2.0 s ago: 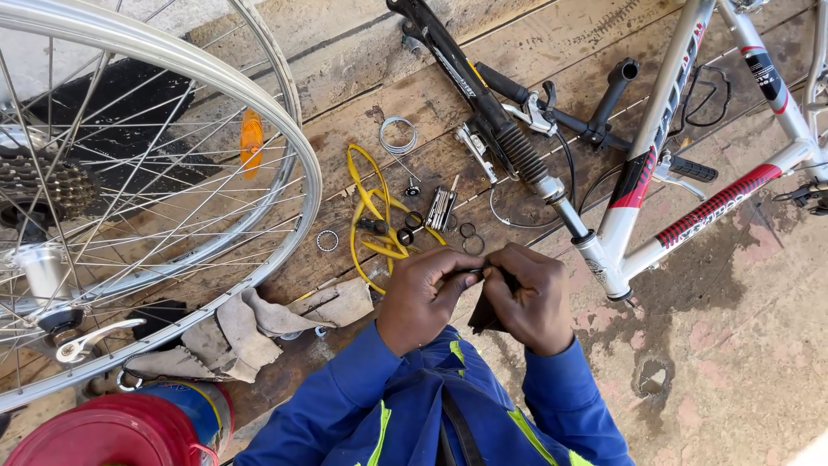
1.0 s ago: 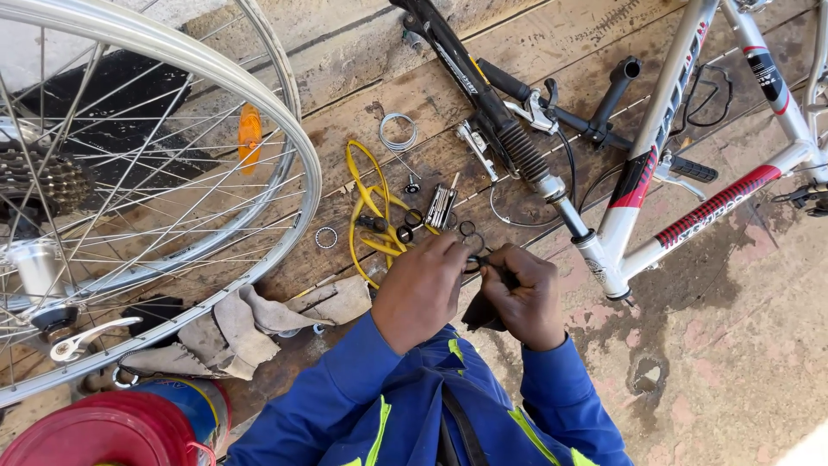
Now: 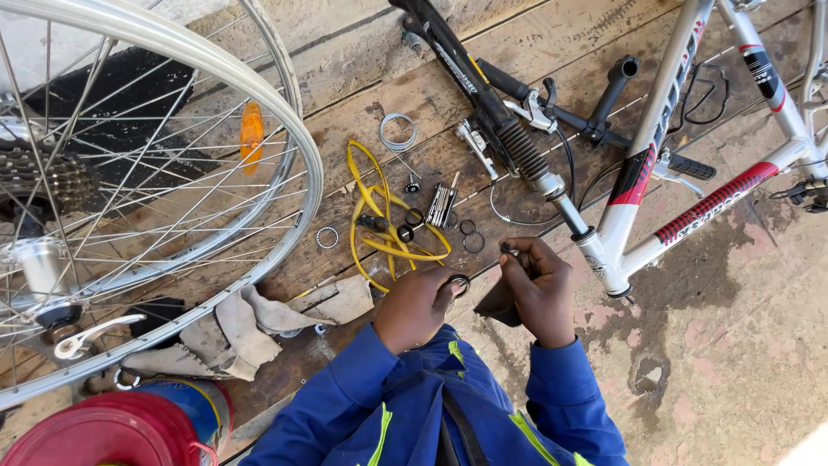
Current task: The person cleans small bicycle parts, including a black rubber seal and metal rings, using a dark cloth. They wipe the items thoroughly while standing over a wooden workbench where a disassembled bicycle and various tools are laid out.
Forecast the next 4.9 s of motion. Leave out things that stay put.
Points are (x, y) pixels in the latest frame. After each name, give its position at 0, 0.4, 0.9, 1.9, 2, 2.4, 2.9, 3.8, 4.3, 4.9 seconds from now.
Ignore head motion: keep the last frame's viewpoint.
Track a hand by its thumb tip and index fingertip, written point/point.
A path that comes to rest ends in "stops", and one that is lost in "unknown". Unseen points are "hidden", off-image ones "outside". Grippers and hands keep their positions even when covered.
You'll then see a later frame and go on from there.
dark cloth: (499, 300) (494, 315) (487, 313) (468, 298) (472, 301) (478, 303) (478, 315) (474, 322) (471, 317) (461, 302)
thick black headset ring: (457, 283) (460, 268) (473, 269) (456, 258) stops
silver ball bearing ring: (327, 238) (327, 238) (327, 238) (327, 238) (327, 238) (327, 238) (336, 232) (447, 271) (461, 270) (455, 260)
left hand: (454, 287)/(462, 282) (460, 272)/(466, 258) (471, 265)/(476, 255) (422, 253)/(421, 254) (381, 248)/(382, 243) (353, 248)/(343, 240) (347, 249)/(337, 237) (437, 269)/(441, 273) (449, 272)/(449, 274) (443, 262)/(440, 266)
right hand: (509, 258)/(503, 249) (476, 290)/(478, 256) (473, 289)/(477, 261) (460, 279)/(469, 250) (464, 277)/(472, 251) (472, 272)/(479, 253) (477, 281)/(481, 267) (471, 275)/(465, 272) (473, 273)/(470, 280) (463, 262)/(463, 265)

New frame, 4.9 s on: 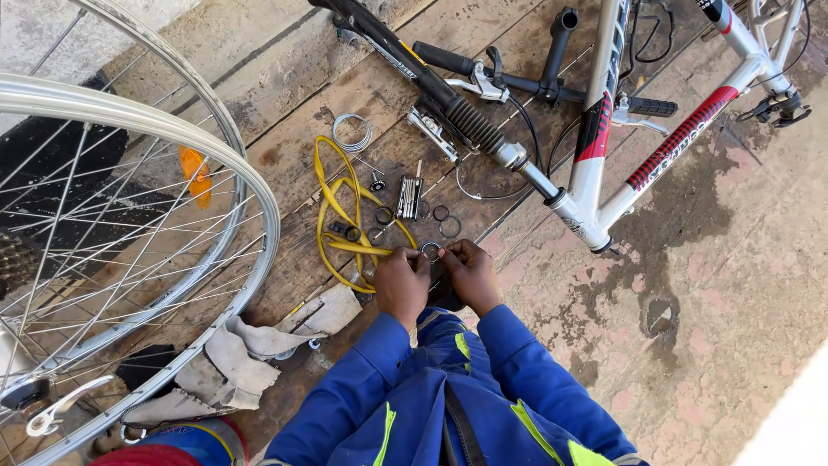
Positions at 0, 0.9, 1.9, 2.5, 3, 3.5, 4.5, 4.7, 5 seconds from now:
dark cloth: (446, 293) (480, 280) (479, 284) (480, 279) (479, 269) (487, 264) (505, 236) (480, 243) (468, 259)
small thin dark ring: (440, 212) (440, 212) (434, 208) (437, 211) (437, 217) (453, 210) (494, 197) (473, 210) (474, 219)
left hand: (419, 257)/(418, 262) (435, 232)/(431, 225) (434, 216)/(423, 207) (436, 222)/(427, 201) (432, 220)/(425, 211) (445, 209)/(437, 208) (488, 208)/(492, 171) (466, 212)/(483, 172) (460, 225)/(482, 197)
right hand: (441, 252)/(442, 256) (488, 262)/(491, 256) (484, 261)/(488, 259) (486, 255)/(488, 253) (485, 245)/(487, 243) (492, 240)/(493, 238) (510, 211)/(509, 195) (476, 219)/(480, 201) (461, 228)/(466, 219)

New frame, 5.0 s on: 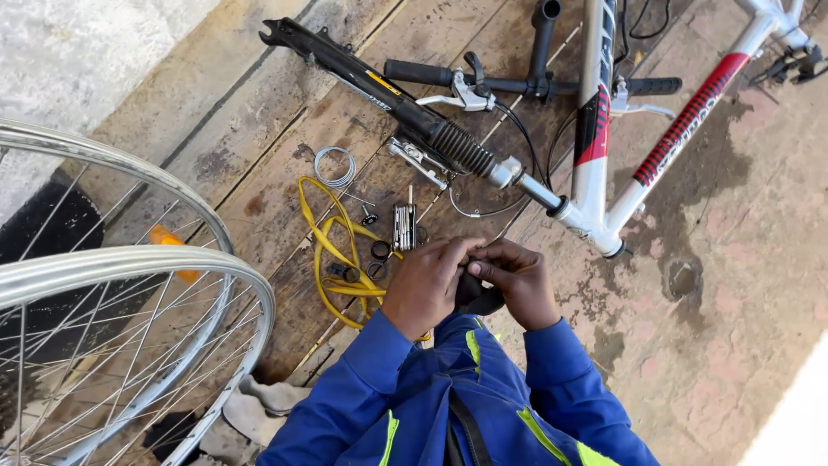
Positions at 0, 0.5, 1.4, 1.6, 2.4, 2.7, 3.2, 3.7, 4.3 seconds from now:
dark cloth: (476, 295) (496, 302) (501, 301) (482, 311) (504, 307) (493, 317) (471, 298) (496, 321) (523, 273)
small thin dark ring: (476, 252) (480, 271) (471, 262) (465, 262) (438, 279) (439, 278) hidden hidden hidden
left hand: (462, 264)/(482, 234) (474, 279)/(474, 247) (459, 257)/(468, 265) (456, 255)/(464, 266) (439, 283)/(432, 286) (442, 289)/(434, 290) (452, 271)/(481, 268) (503, 312)/(518, 315) (458, 266)/(441, 243)
right hand: (464, 264)/(468, 251) (483, 274)/(476, 270) (501, 270)/(498, 268) (478, 282)/(484, 269) (509, 279)/(514, 278) (495, 288)/(500, 287) (460, 297)/(468, 276) (495, 262)/(489, 281) (547, 245)/(535, 261)

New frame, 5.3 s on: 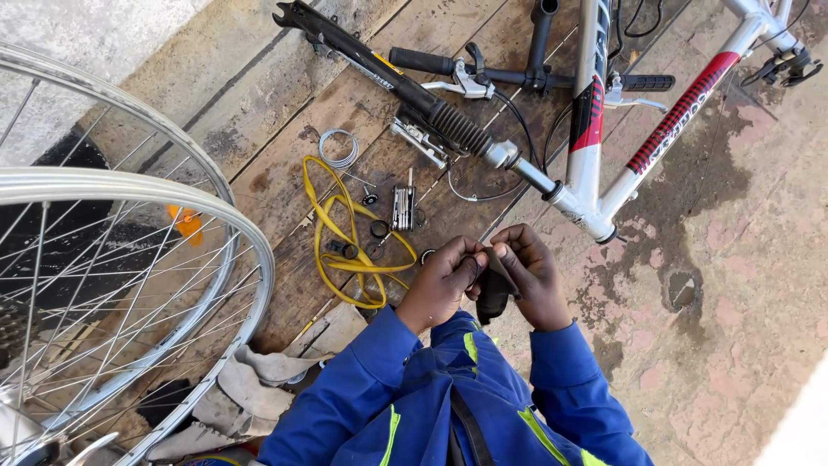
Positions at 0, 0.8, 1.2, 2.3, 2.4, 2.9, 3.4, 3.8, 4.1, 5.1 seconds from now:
dark cloth: (493, 287) (474, 298) (484, 302) (559, 298) (553, 294) (536, 296) (511, 289) stops
large thin dark ring: (484, 251) (414, 251) (405, 260) (536, 251) (528, 253) (525, 235) (512, 251) (501, 260) (521, 241) (505, 253)
left hand: (483, 256)/(489, 258) (422, 239)/(426, 260) (410, 245)/(422, 265) (525, 250)/(527, 255) (513, 246)/(518, 253) (516, 234)/(521, 238) (502, 244)/(507, 252) (503, 264)/(503, 274) (505, 251)/(506, 245) (497, 251)/(499, 251)
right hand: (489, 243)/(483, 242) (522, 293)/(513, 305) (539, 287)/(529, 283) (540, 259)/(539, 260) (553, 254)/(547, 256) (536, 259)/(535, 252) (520, 260)/(520, 266) (513, 276)/(515, 278) (532, 250)/(537, 254) (518, 260)/(523, 265)

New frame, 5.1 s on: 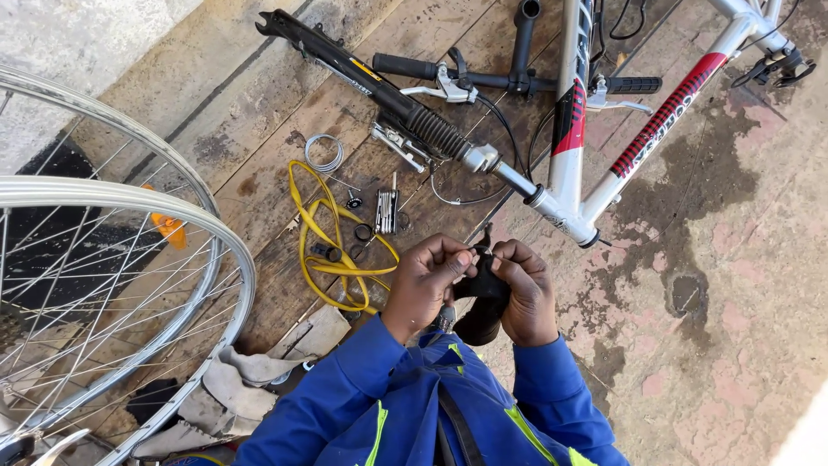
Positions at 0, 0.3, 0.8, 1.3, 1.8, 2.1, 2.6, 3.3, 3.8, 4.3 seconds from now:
dark cloth: (483, 293) (487, 301) (493, 282) (479, 290) (476, 288) (474, 301) (481, 305) (476, 309) (480, 303) (480, 301)
large thin dark ring: (476, 256) (476, 273) (462, 266) (467, 261) (461, 250) (472, 255) (471, 272) (464, 277) (469, 272) (466, 266)
left hand: (468, 254)/(471, 254) (470, 273)/(474, 276) (452, 253)/(456, 255) (452, 249)/(458, 252) (452, 247)/(453, 248) (459, 250)/(461, 251) (466, 275)/(468, 280) (460, 279)/(458, 288) (468, 271)/(470, 277) (464, 269)/(468, 270)
right hand: (489, 263)/(494, 268) (485, 281)/(491, 284) (512, 262)/(512, 265) (488, 265)/(475, 264) (496, 258)/(486, 263) (479, 266)/(476, 267) (470, 283)/(473, 285) (461, 295)/(463, 296) (482, 274)/(483, 277) (478, 272)/(480, 276)

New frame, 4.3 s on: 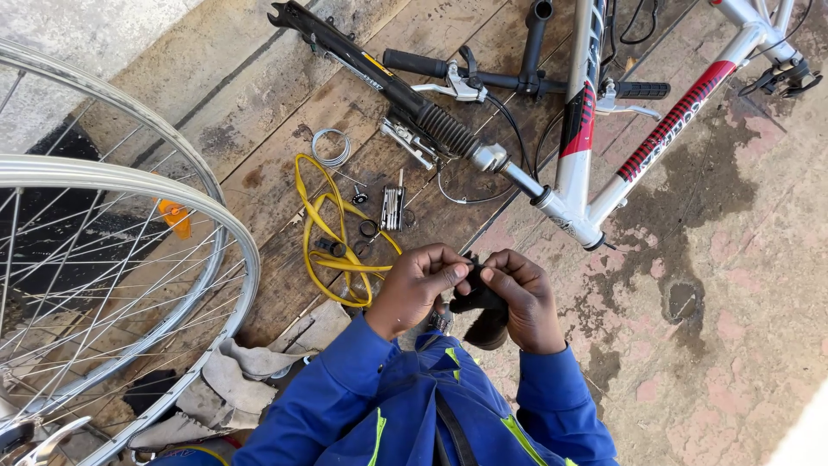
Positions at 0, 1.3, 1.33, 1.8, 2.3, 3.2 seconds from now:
dark cloth: (481, 300) (473, 312) (471, 312) (509, 312) (538, 319) (561, 290)
large thin dark ring: (468, 265) (457, 291) (457, 292) hidden hidden (451, 233)
left hand: (466, 268)/(470, 269) (452, 295)/(453, 298) (451, 292)/(453, 294) (433, 235)/(434, 231) (463, 237)/(442, 238) (547, 270)/(549, 267)
right hand: (480, 271)/(481, 276) (452, 302)/(454, 302) (458, 293)/(458, 294) (519, 283)/(517, 287) (578, 306)/(570, 292) (598, 302)/(588, 286)

